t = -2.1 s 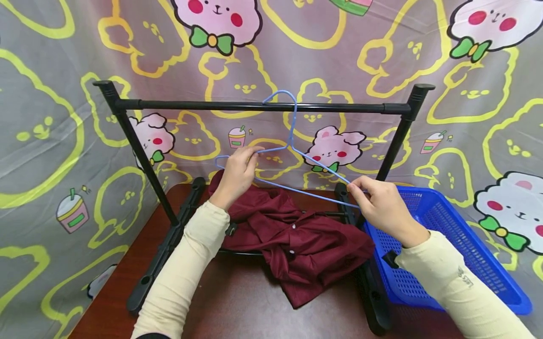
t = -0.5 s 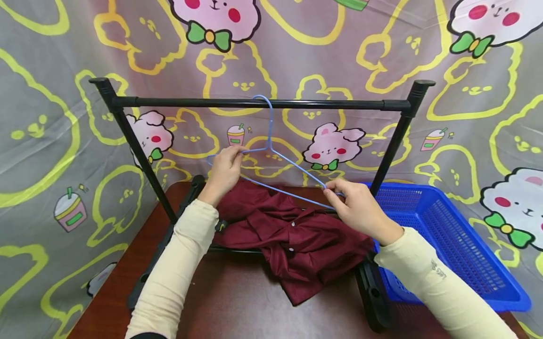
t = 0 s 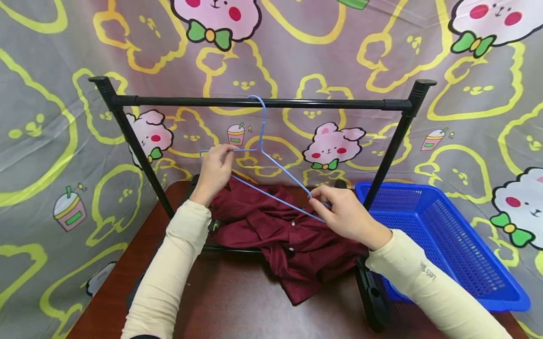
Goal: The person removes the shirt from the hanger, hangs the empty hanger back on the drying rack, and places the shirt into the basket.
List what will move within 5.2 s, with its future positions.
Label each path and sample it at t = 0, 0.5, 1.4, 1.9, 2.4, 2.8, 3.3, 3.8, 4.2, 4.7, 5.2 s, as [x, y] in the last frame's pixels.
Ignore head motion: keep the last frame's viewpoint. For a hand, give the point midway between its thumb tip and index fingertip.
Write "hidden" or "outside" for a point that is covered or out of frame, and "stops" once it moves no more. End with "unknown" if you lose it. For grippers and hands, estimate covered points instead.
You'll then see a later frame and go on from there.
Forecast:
left hand: [235, 150] [235, 149] [234, 149] [229, 164] [232, 186] [244, 203] [258, 218] [262, 225] [264, 229] [267, 232] [263, 233]
right hand: [310, 202] [305, 208] [314, 214] [322, 211] [333, 220] [337, 229] [332, 238] [330, 240] stops

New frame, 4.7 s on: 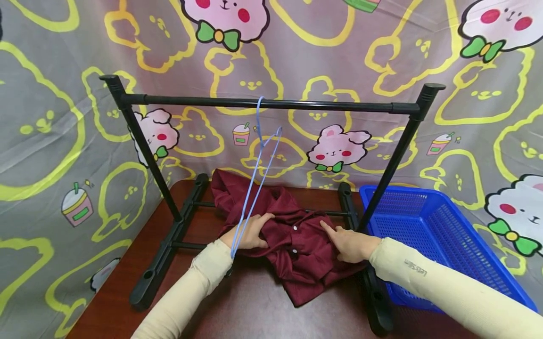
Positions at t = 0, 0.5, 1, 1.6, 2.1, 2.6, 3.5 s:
left hand: [271, 233] [266, 234] [272, 228] [291, 236] [290, 241] [286, 253] [279, 227]
right hand: [330, 242] [331, 243] [334, 227] [326, 230] [312, 248] [319, 259] [332, 224]

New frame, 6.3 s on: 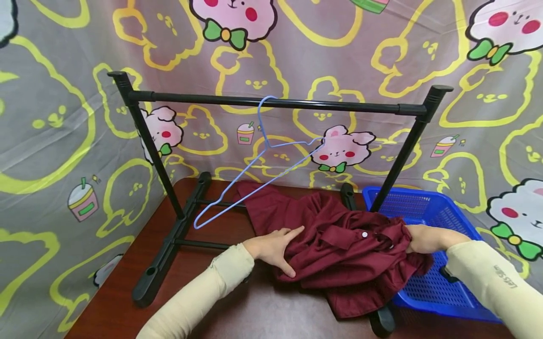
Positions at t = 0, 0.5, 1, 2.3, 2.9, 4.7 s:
left hand: [300, 250] [304, 255] [312, 242] [325, 237] [338, 248] [324, 234]

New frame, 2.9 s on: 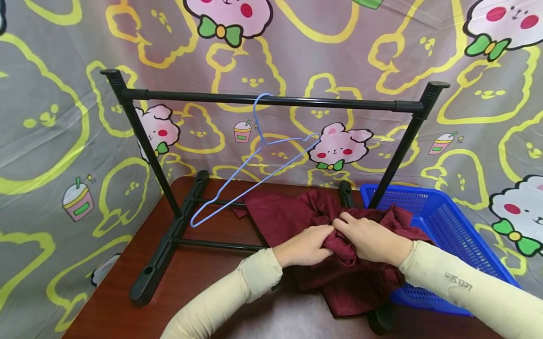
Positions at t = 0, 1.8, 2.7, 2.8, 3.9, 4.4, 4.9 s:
maroon button-up shirt: [344, 250] [350, 245] [351, 245] [352, 244] [371, 237] [380, 234] [386, 237]
left hand: [335, 246] [322, 232] unknown
right hand: [340, 237] [346, 219] [344, 220] [349, 216] [380, 203] unknown

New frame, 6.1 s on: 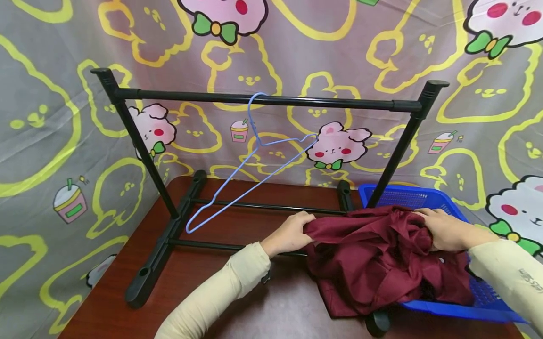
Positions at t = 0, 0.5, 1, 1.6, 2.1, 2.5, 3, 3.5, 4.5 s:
maroon button-up shirt: [384, 258] [379, 260] [381, 259] [385, 261] [385, 260] [385, 260] [392, 255] [403, 254] [407, 253]
left hand: [318, 234] [319, 241] [335, 256] [333, 258] [337, 229] [350, 223] [343, 246] [337, 296] [341, 259]
right hand: [414, 233] [376, 238] [357, 263] [363, 244] [353, 239] [354, 232] [377, 219] [404, 214] [404, 245]

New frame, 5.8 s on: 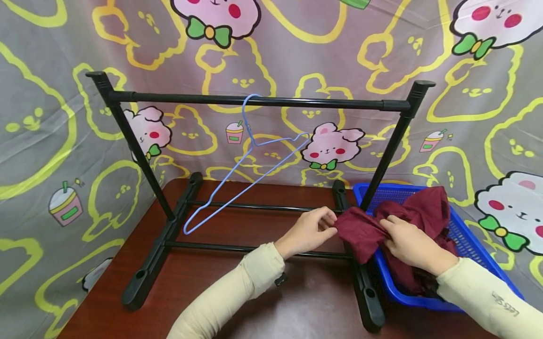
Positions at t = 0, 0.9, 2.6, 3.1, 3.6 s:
maroon button-up shirt: [406, 240] [410, 241] [417, 240] [413, 242] [409, 244]
left hand: [337, 227] [331, 231] [335, 243] stops
right hand: [384, 238] [418, 219] [434, 222] unknown

